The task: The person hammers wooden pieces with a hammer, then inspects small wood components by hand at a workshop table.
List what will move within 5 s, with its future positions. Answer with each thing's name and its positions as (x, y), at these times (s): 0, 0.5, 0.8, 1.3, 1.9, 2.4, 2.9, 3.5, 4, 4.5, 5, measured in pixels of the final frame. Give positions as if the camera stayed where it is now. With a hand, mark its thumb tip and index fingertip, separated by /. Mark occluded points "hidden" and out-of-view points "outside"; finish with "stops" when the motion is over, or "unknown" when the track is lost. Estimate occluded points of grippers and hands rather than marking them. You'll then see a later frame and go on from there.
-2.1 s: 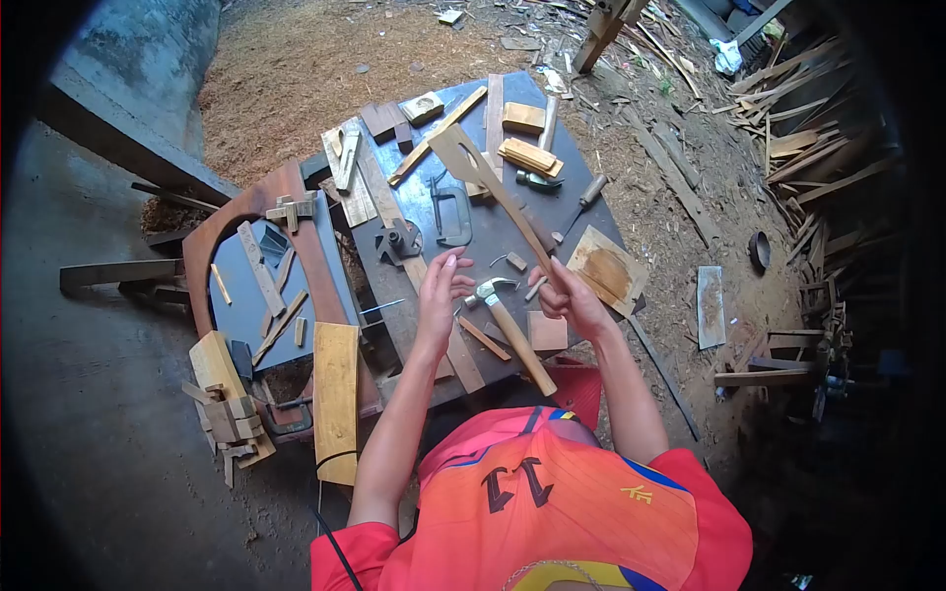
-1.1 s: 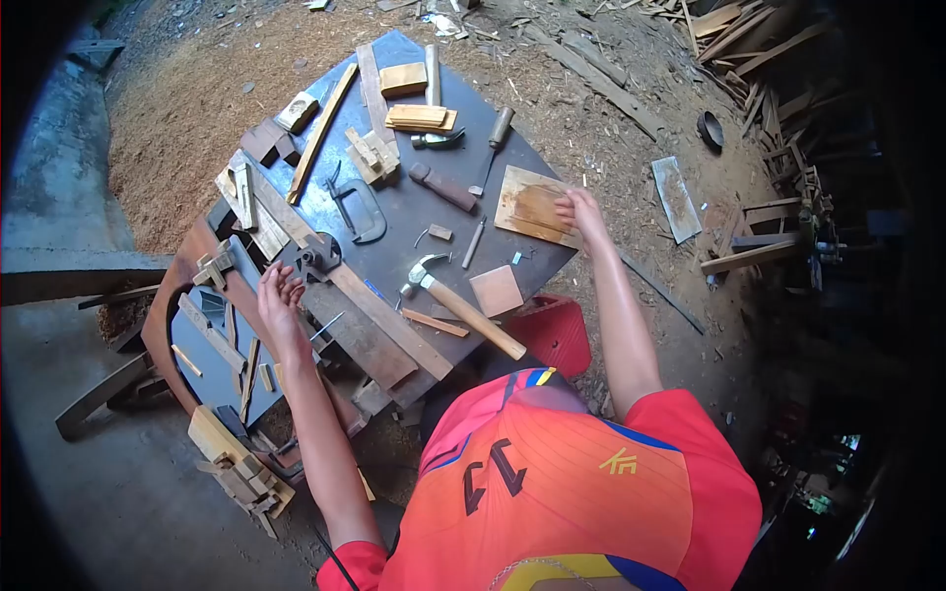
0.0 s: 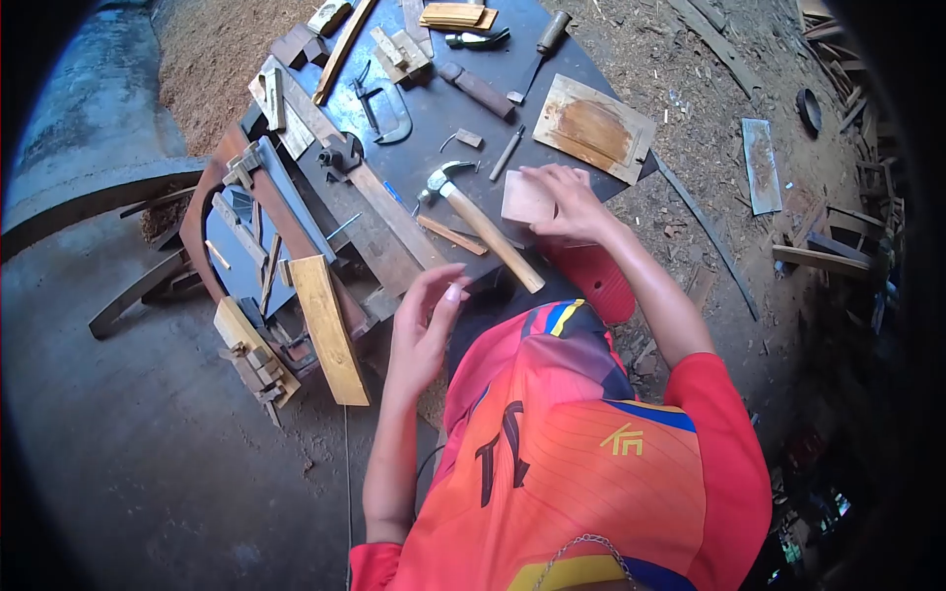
square pinkish-brown wood block: (528, 197) (514, 248) (459, 308) hidden hidden hidden hidden hidden hidden hidden hidden
stack of short yellow wood slats: (457, 16) (457, 16) (457, 16) (457, 16) (454, 15) outside hidden hidden hidden hidden hidden
pale wood block with a dark mark: (330, 16) (330, 16) (330, 16) (330, 16) (330, 16) (330, 16) (330, 16) (330, 16) (330, 16) (323, 19) outside
left hand: (454, 291)/(460, 272) (427, 340)/(429, 306) (427, 339)/(425, 318) (418, 305)/(421, 293) (564, 189)/(563, 183) (512, 136)/(516, 130) (609, 165)/(603, 158) (585, 7)/(567, 15) outside outside outside
right hand: (541, 224)/(527, 169) (561, 257)/(487, 268) (458, 335)/(463, 308) outside (468, 7)/(488, 14) outside outside outside outside outside outside

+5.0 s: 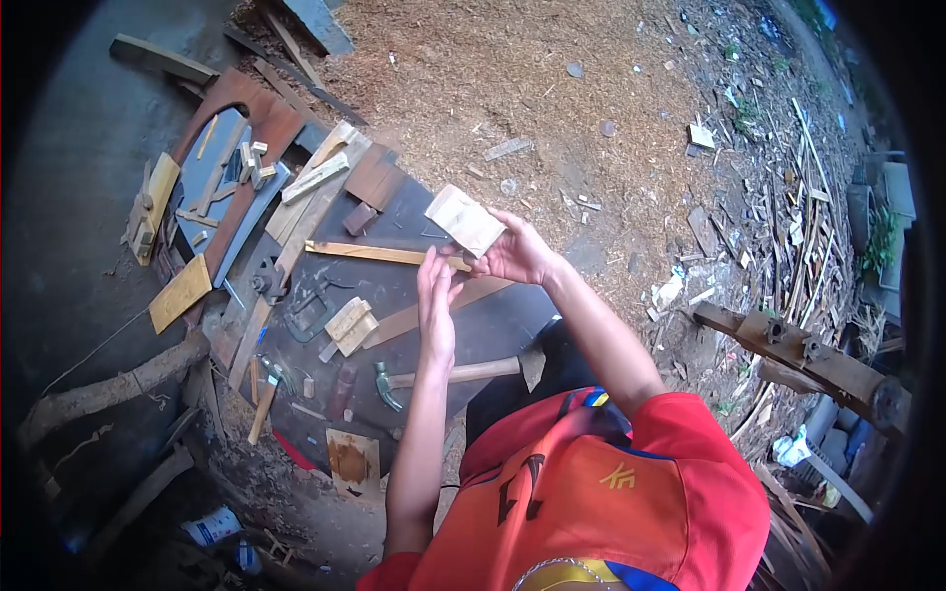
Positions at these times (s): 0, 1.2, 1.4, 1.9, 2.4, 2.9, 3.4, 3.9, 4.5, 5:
small dark wood block with a nail: (359, 220) (359, 220) (359, 220) (357, 219) (405, 277) (533, 383) (574, 428) (520, 501) (506, 473) (481, 450)
claw hammer with greenish head and brown handle: (455, 374) (455, 374) (455, 374) (455, 374) (455, 374) (444, 378) (423, 339) (557, 428) (525, 403) (515, 360)
left hand: (438, 271)/(433, 249) (555, 280)/(560, 268) (513, 294)/(518, 279) (465, 334)/(469, 315) (378, 319)/(371, 291) (523, 411)/(514, 396) (589, 471)/(573, 450) (542, 546)/(525, 528) (516, 520)/(504, 503) (488, 496)/(477, 481)
right hand: (493, 207)/(451, 224) (532, 219)/(527, 224) (495, 235)/(494, 232) (370, 229)/(337, 214) (364, 269)/(327, 265) (444, 387)/(406, 378) (433, 384)/(424, 370) (586, 483)/(581, 461) (555, 469)/(553, 444) (541, 434)/(543, 407)

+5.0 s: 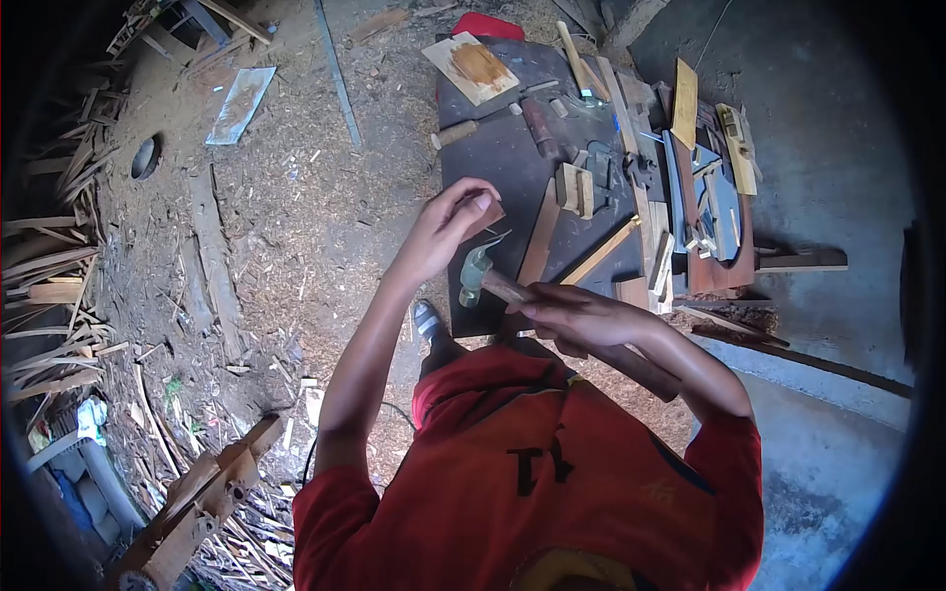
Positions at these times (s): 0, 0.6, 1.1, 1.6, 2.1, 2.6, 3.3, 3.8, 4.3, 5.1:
small dark wood block with a nail: (482, 214) (484, 222) (495, 227) (499, 239) (504, 231) (518, 261) (536, 260) (532, 254) (494, 249) (496, 265)
claw hammer with greenish head and brown handle: (562, 324) (576, 326) (581, 329) (586, 326) (584, 327) (568, 336) (583, 295) (586, 286) (613, 281) (587, 279)
left hand: (486, 198)/(493, 199) (495, 210)/(503, 208) (504, 215)/(512, 212) (505, 221)/(512, 219) (514, 204)/(525, 213) (538, 235)/(541, 248) (543, 231)/(536, 260) (545, 225)/(536, 255) (505, 220)/(510, 247) (494, 237)/(508, 247)
right hand: (528, 308)/(517, 314) (545, 306)/(541, 323) (549, 314)/(548, 325) (560, 308)/(552, 317) (563, 298)/(544, 312) (569, 318)/(553, 326) (596, 310)/(601, 281) (602, 305)/(599, 264) (619, 285)/(612, 245) (598, 289)/(611, 271)

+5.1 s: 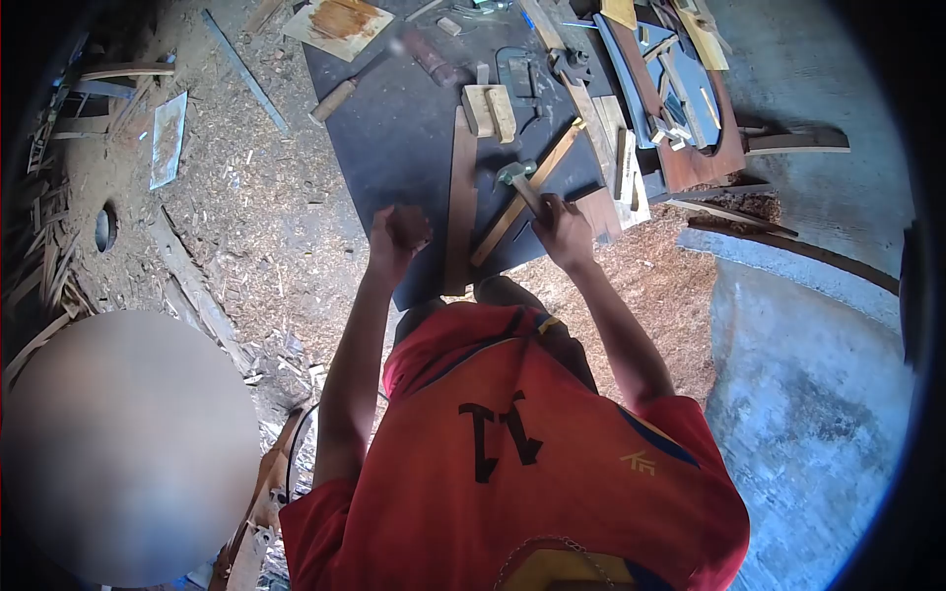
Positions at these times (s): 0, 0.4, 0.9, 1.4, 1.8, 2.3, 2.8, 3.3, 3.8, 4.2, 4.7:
small dark wood block with a nail: (412, 228) (399, 239) (265, 364) hidden hidden hidden hidden hidden hidden hidden hidden
claw hammer with greenish head and brown handle: (537, 204) (517, 189) (523, 198) (528, 207) stops
flat brown plank with a notched end: (461, 199) (461, 199) (461, 199) (461, 199) (465, 183) (463, 183) (388, 191) (263, 402) (338, 446) hidden hidden
left hand: (390, 205)/(414, 207) (379, 231)/(398, 224) (354, 342)/(373, 325) (379, 268)/(391, 260) (454, 222)/(446, 220) (451, 208)/(446, 214) (387, 236)/(402, 239) (290, 373)/(291, 372) (325, 423)/(336, 417) (370, 447)/(366, 430) (336, 274)/(339, 266)
right hand: (536, 223)/(548, 198) (440, 221)/(445, 181) (283, 372)/(275, 352) (412, 226)/(411, 218) (513, 226)/(513, 214) (467, 229)/(463, 219) (424, 288)/(420, 279) (322, 307)/(320, 308) (348, 369)/(368, 350) (299, 513)/(311, 500) (371, 253)/(368, 233)

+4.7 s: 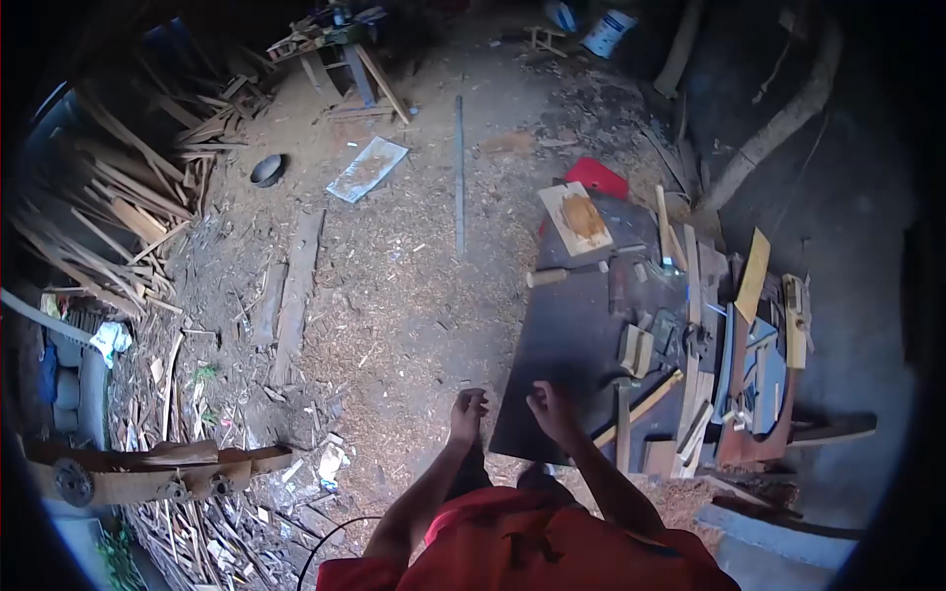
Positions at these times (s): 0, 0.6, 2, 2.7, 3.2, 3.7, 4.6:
wooden marking gauge with a wide block: (637, 350) (637, 350) (637, 350) (637, 350) (637, 350) (634, 343) (622, 399)
left hand: (478, 395)/(480, 391) (583, 420)/(581, 406) (433, 571)/(428, 567) (547, 487)/(549, 484) (583, 421)/(581, 420) (570, 369)/(567, 375) (628, 384)/(631, 390)
right hand: (522, 399)/(527, 385) (617, 442)/(622, 435) (394, 546)/(391, 543) (580, 455)/(575, 450) (646, 381)/(660, 373) (646, 349)/(652, 355) (640, 425)/(640, 428)

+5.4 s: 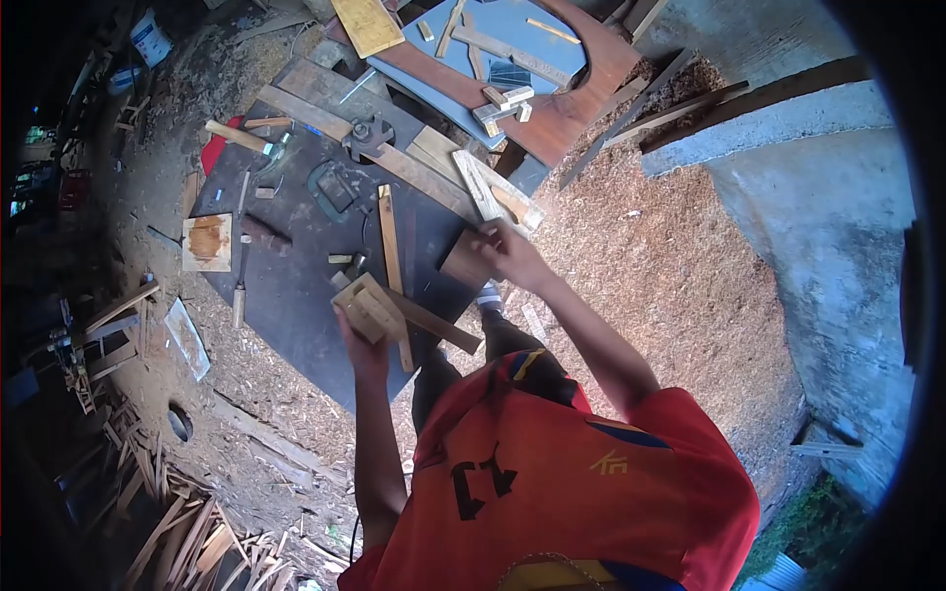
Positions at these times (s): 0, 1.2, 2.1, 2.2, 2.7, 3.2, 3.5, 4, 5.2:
wooden marking gauge with a wide block: (368, 309) (337, 322) stops
wooden marking gauge with crossed bars: (504, 108) (365, 320) (361, 408) (359, 397) (324, 340) (328, 340) stops
left hand: (333, 310)/(358, 291) (343, 374)/(360, 350) (309, 423)/(335, 418) (307, 417)/(332, 407) (308, 372)/(313, 359) (313, 371)/(317, 353) (317, 378)/(323, 355) (314, 415)/(315, 400) (427, 183)/(456, 170)
right hand: (478, 246)/(487, 235) (375, 331)/(366, 311) (364, 453)/(361, 442) (368, 439)/(362, 423) (340, 371)/(338, 359) (351, 378)/(346, 373) (356, 380)/(353, 376) (401, 383)/(402, 378) (535, 113)/(534, 103)

